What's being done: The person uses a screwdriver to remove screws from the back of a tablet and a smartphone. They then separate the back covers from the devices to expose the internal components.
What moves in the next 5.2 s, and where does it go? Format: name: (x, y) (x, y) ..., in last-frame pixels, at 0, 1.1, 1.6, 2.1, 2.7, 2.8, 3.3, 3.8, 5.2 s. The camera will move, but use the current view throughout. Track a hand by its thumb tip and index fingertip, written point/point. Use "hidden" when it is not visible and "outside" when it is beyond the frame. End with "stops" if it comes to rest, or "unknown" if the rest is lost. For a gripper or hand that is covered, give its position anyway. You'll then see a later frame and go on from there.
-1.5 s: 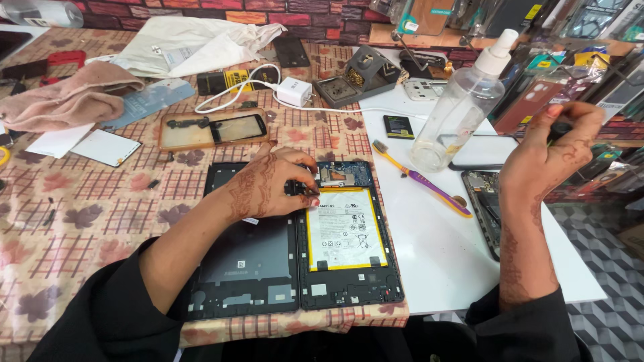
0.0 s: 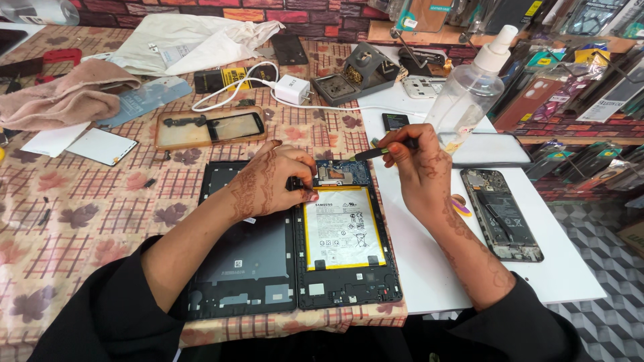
black and green precision screwdriver: (380, 151) (371, 144) (369, 130) hidden hidden hidden (362, 130) (361, 130) (337, 124)
left hand: (314, 203)/(301, 195) (315, 204)/(304, 193) (317, 205)/(303, 194) (316, 203)/(306, 192) (314, 202)/(305, 193) (313, 203)/(304, 192) (314, 200)/(306, 193) (303, 194)/(306, 187) (269, 176)/(295, 175)
right hand: (391, 143)/(396, 139) (371, 137)/(392, 125) (367, 136)/(394, 87) (338, 174)/(321, 149) (337, 181)/(311, 159) (333, 173)/(321, 149) (345, 148)/(376, 103) (348, 147)/(379, 102) (322, 129)/(351, 76)

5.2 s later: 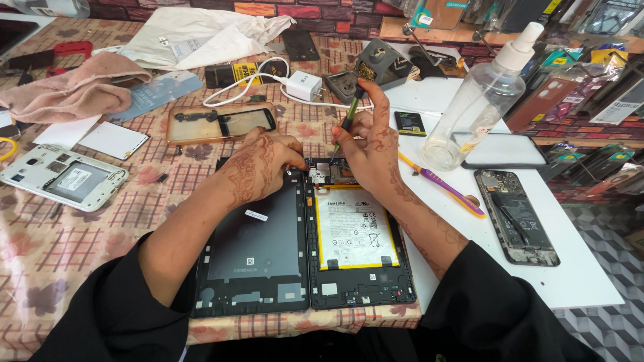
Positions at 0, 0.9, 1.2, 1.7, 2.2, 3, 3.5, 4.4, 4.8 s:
left hand: (278, 173)/(303, 172) (285, 172)/(308, 168) (287, 170)/(309, 167) (282, 171)/(308, 167) (283, 170)/(309, 168) (282, 171)/(308, 167) (277, 171)/(306, 168) (282, 166)/(292, 165) (284, 169)/(288, 167)
right hand: (332, 127)/(363, 73) (333, 129)/(352, 76) (339, 126)/(356, 72) (348, 126)/(357, 73) (346, 128)/(359, 74) (332, 136)/(353, 83) (336, 132)/(352, 81) (332, 135)/(356, 86) (336, 130)/(357, 83)

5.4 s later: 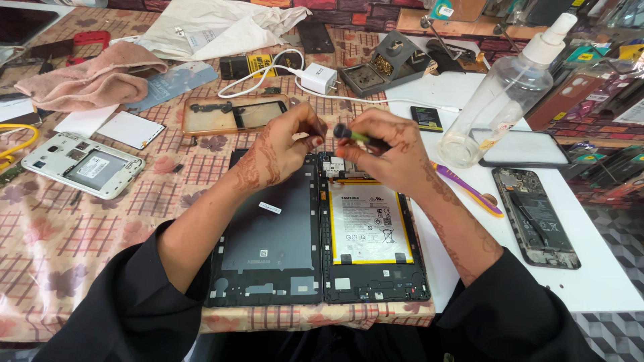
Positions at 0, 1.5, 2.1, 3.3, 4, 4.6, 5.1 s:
black and green precision screwdriver: (360, 138) (408, 140) (408, 151) (386, 163) (397, 131) (392, 135) (392, 135)
left hand: (318, 139)/(319, 130) (341, 187)/(356, 171) (342, 196)/(351, 181) (343, 198)/(352, 180) (339, 198)/(349, 182) stops
right hand: (342, 154)/(343, 141) (394, 149)/(393, 140) (393, 160)/(389, 152) (370, 182)/(371, 176) (404, 130)/(424, 89) (397, 133)/(414, 95) (397, 133)/(413, 94)

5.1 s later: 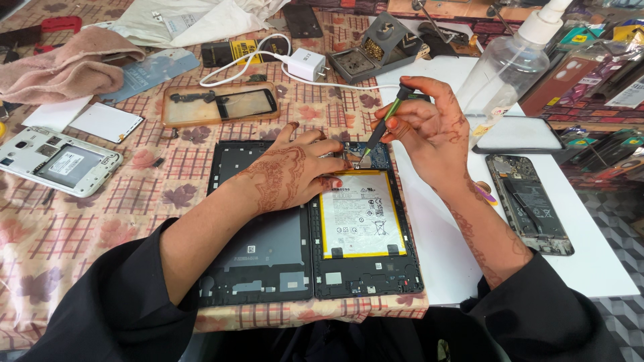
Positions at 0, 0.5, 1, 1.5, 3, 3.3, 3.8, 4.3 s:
left hand: (330, 191)/(342, 172) (331, 190)/(342, 172) (330, 190)/(342, 172) (330, 190)/(341, 172) (253, 162)/(250, 134) (254, 162)/(247, 138) (258, 162)/(250, 134) (258, 162)/(251, 133)
right hand: (389, 121)/(405, 80) (389, 121)/(405, 80) (390, 121)/(405, 80) (387, 122)/(402, 81) (375, 139)/(400, 104) (374, 146)/(405, 104) (367, 135)/(397, 92) (368, 140)/(398, 97)

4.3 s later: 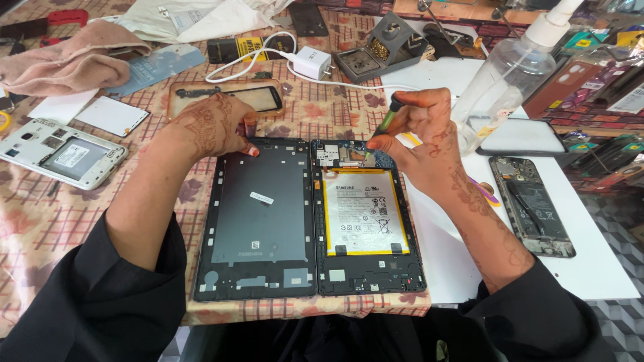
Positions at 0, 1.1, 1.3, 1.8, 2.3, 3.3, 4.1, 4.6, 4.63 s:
black and green precision screwdriver: (382, 127) (340, 156) (339, 157) (365, 134) (433, 127) stops
right hand: (371, 139)/(402, 97) (328, 163)/(355, 151) (328, 165)/(353, 151) (357, 139)/(392, 112) (421, 127)/(454, 109) (418, 129)/(448, 111) stops

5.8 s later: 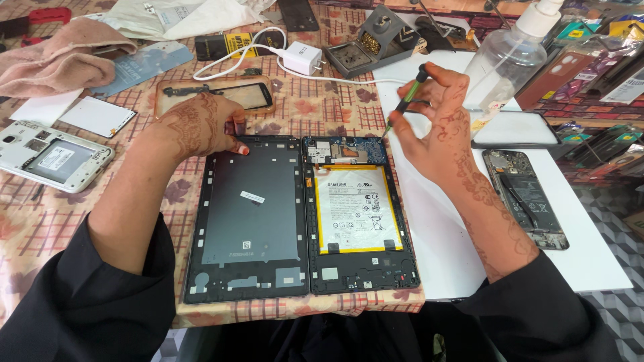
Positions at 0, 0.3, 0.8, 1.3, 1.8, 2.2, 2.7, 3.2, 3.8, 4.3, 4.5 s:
black and green precision screwdriver: (406, 100) (408, 105) (406, 105) (408, 106) (411, 108) (410, 108) (410, 108) (409, 109) (405, 107) (395, 109) (404, 98)
left hand: (254, 160)/(244, 133) (254, 159)/(244, 131) (258, 129)/(259, 120) (269, 132)/(258, 124) (270, 131)/(261, 121) (270, 131)/(260, 123) (270, 133)/(261, 122) (271, 134)/(260, 121) (256, 173)/(223, 122) (251, 181)/(201, 153) (251, 182)/(202, 152)
right hand: (396, 114)/(431, 73) (395, 120)/(436, 81) (409, 106)/(430, 85) (405, 102)/(434, 79) (412, 104)/(441, 82) (407, 105)/(436, 80) (399, 111)/(438, 77) (399, 114)/(435, 79) (398, 110)/(428, 78) (379, 124)/(405, 86) (397, 110)/(413, 72)

